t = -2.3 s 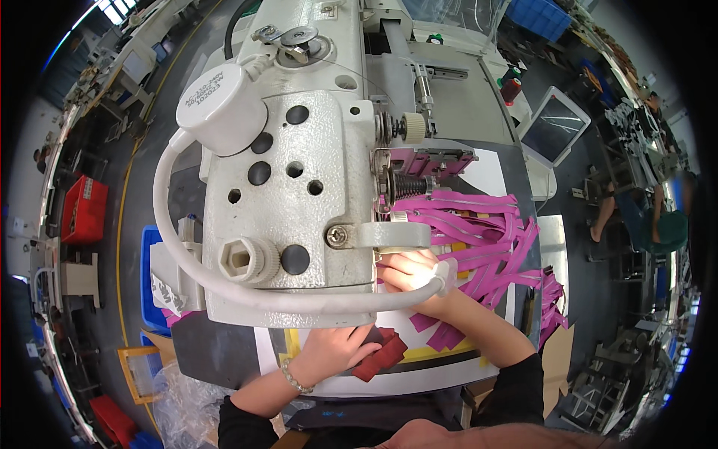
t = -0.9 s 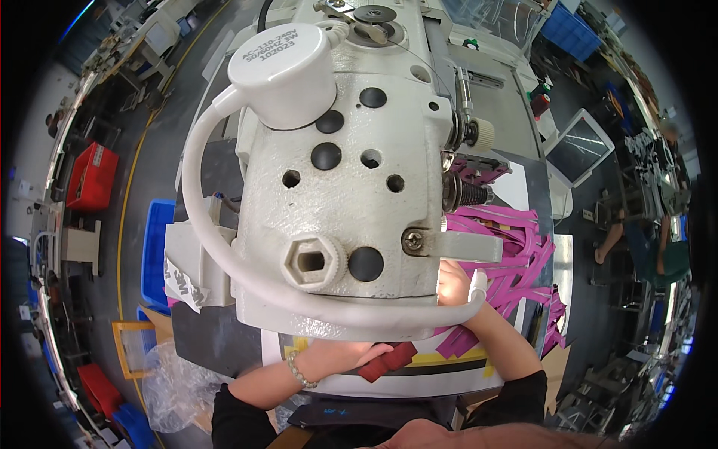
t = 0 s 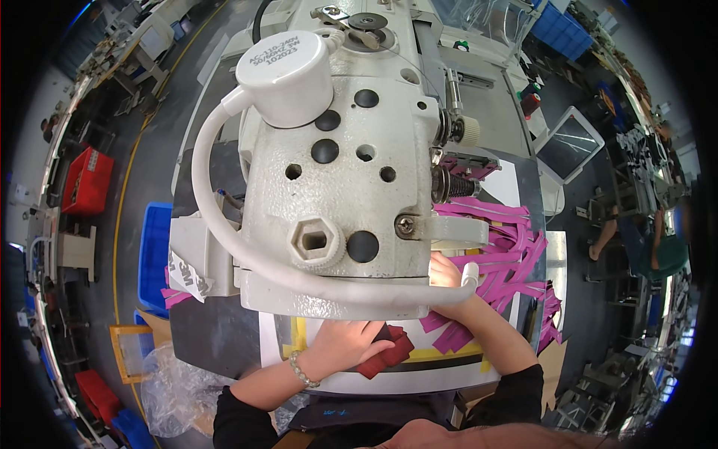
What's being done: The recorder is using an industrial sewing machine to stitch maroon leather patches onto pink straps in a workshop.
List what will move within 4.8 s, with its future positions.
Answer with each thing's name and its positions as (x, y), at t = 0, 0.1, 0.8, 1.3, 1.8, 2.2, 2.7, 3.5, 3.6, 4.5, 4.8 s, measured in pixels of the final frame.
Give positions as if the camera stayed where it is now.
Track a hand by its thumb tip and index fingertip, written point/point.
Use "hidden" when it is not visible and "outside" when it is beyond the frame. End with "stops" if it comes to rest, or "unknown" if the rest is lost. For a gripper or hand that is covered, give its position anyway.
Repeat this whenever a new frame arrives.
left hand: (389, 345)/(387, 308) (386, 345)/(383, 310) (390, 344)/(380, 318) (389, 345)/(386, 310) (390, 343)/(384, 311) (377, 332)/(374, 308) (349, 296)/(352, 282) (354, 295)/(358, 277) (354, 296)/(359, 277) (351, 289)/(368, 274) (355, 292)/(358, 272)
right hand: (412, 287)/(397, 274) (412, 287)/(397, 274) (407, 290)/(395, 276) (405, 290)/(396, 279) (401, 299)/(389, 288) (399, 301)/(387, 288) (399, 295)/(388, 287) (395, 294)/(388, 285) (396, 294)/(389, 285) (383, 299)/(379, 279) (372, 295)/(372, 273)

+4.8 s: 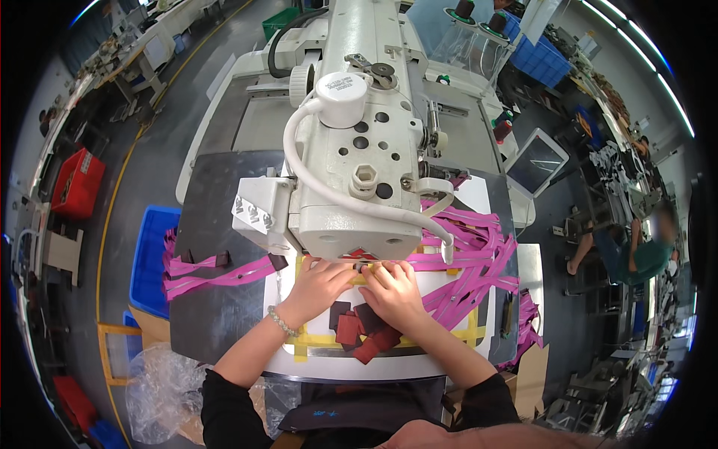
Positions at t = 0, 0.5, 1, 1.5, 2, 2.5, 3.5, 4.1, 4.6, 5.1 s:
pink zipper strap: (435, 262) (432, 262) (429, 259) (426, 259) (426, 259) (425, 255) (417, 245) (424, 262) (417, 265) (416, 264)
left hand: (350, 287)/(353, 268) (349, 286)/(351, 264) (348, 282)/(354, 262) (348, 281)/(354, 262) (346, 282)/(352, 261) (333, 281)/(334, 263) (343, 267)/(336, 251) (354, 289)/(335, 243) (355, 289)/(332, 254) (355, 289)/(334, 266)
right hand: (365, 289)/(366, 268) (367, 288)/(366, 268) (368, 287)/(367, 267) (367, 286)/(366, 267) (367, 286)/(365, 268) (365, 290)/(365, 272) (374, 275)/(376, 266) (383, 285)/(375, 281) (383, 230)/(393, 206) (391, 270)/(397, 254)

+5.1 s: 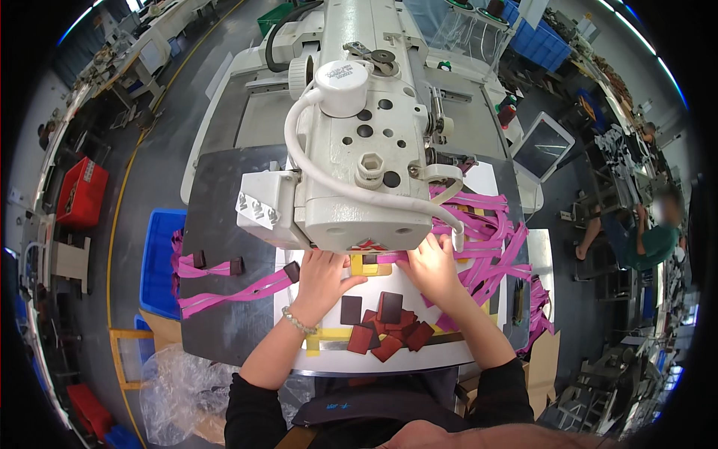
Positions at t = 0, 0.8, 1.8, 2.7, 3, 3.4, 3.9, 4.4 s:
pink zipper strap: (426, 255) (436, 280) (431, 273) (345, 355) (317, 336) (242, 307) (237, 281) (236, 279)
dark maroon leather patch: (369, 259) (379, 276) (383, 267) (334, 312) (318, 293) (300, 277) (296, 267) (297, 266)
pile of maroon leather patches: (387, 327) (387, 327) (387, 327) (387, 327) (386, 327) (369, 323) (367, 319) (375, 324)
left hand: (365, 281)/(344, 260) (360, 273)/(353, 262) (368, 271)/(362, 262) (306, 278)/(301, 255) (319, 325)/(309, 294) (262, 312)/(253, 283) (271, 307)/(251, 279) (348, 345)/(342, 324)
right hand: (401, 261)/(407, 244) (406, 287)/(393, 281) (417, 276)/(406, 262) (361, 392)/(318, 367) (351, 377)/(315, 361) (369, 360)/(352, 354) (374, 348)/(363, 339) (378, 319)/(377, 310)

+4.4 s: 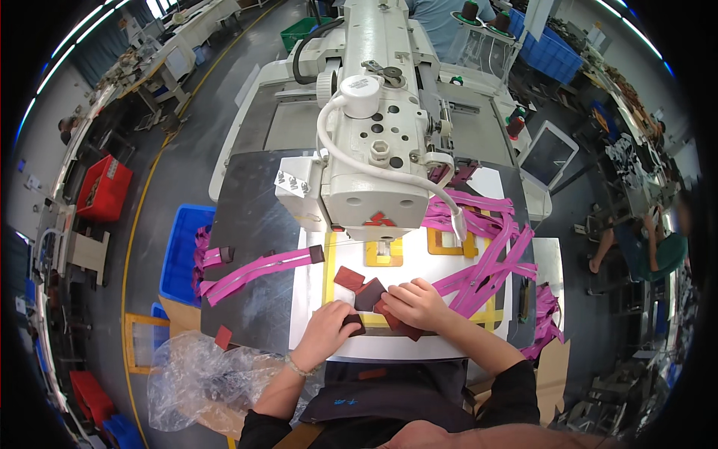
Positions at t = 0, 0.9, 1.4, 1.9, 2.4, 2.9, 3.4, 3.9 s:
maroon leather patch: (387, 297) (405, 285) (419, 276) (414, 280) (396, 303) (389, 307) (394, 273) (390, 270)
red-brown leather patch: (223, 337) (223, 337) (232, 329) (365, 295) hidden hidden hidden hidden
left hand: (360, 332)/(355, 311) (289, 327)/(276, 309) (229, 328)/(231, 318) (373, 302)/(376, 287) (388, 319)/(391, 300) (377, 331)/(384, 324) (396, 291)/(396, 280) (389, 279)/(386, 278)
right hand: (390, 307)/(389, 298) (410, 282)/(415, 279) (423, 266)/(424, 263) (422, 267)/(426, 271) (404, 308)/(404, 303) (392, 315)/(393, 312) (400, 277)/(403, 276) (398, 275)/(397, 273)

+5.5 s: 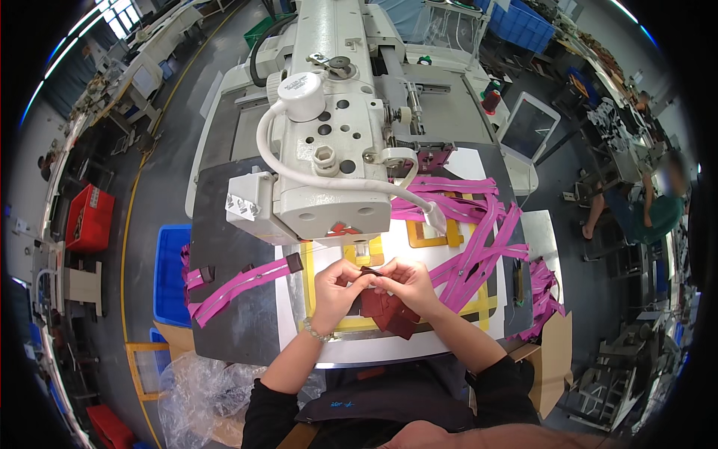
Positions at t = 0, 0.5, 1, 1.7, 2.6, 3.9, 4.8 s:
left hand: (372, 277)/(359, 281) (371, 275)/(357, 279) (370, 276)/(353, 284) (373, 279)/(361, 285) (372, 282)/(363, 286) (376, 285)/(371, 292) (369, 278)/(369, 291)
right hand: (377, 281)/(377, 276) (380, 278)/(379, 274) (378, 280)/(379, 277) (379, 281)/(379, 279) (378, 285)/(380, 284) (378, 281)/(378, 287) (375, 287)/(383, 295)

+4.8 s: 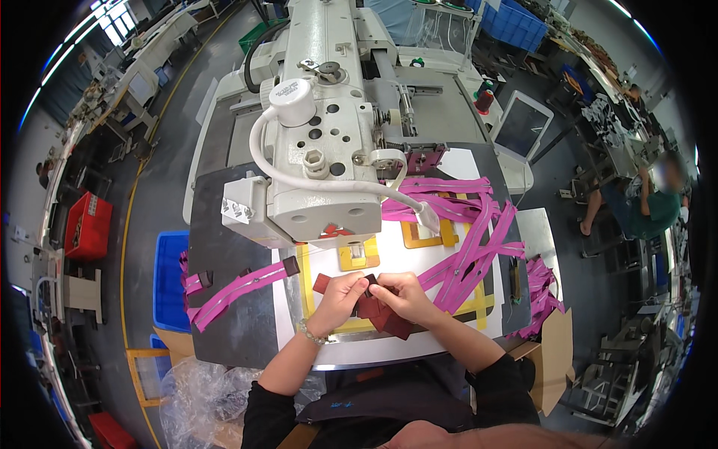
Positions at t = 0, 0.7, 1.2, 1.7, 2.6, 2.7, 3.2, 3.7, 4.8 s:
maroon leather patch: (370, 280) (361, 271) (359, 248) (359, 249) (359, 250) (357, 250) (356, 251) (356, 251) hidden
pink zipper strap: hidden hidden hidden hidden hidden hidden hidden (431, 191) (408, 240)
left hand: (366, 280)/(366, 293) (357, 270)/(346, 279) (352, 269)/(352, 257) (354, 270)/(354, 256) (351, 271)/(353, 258) (350, 271)/(352, 258) (348, 272)/(348, 260) (348, 271)/(349, 263) (381, 295)/(378, 270)
right hand: (371, 289)/(380, 297) (366, 269)/(373, 276) (360, 245)/(368, 252) (363, 248)/(372, 251) (378, 266)/(371, 257) (378, 269)/(371, 258) (412, 212)/(417, 209) (416, 192)/(417, 183) (400, 246)/(397, 239)

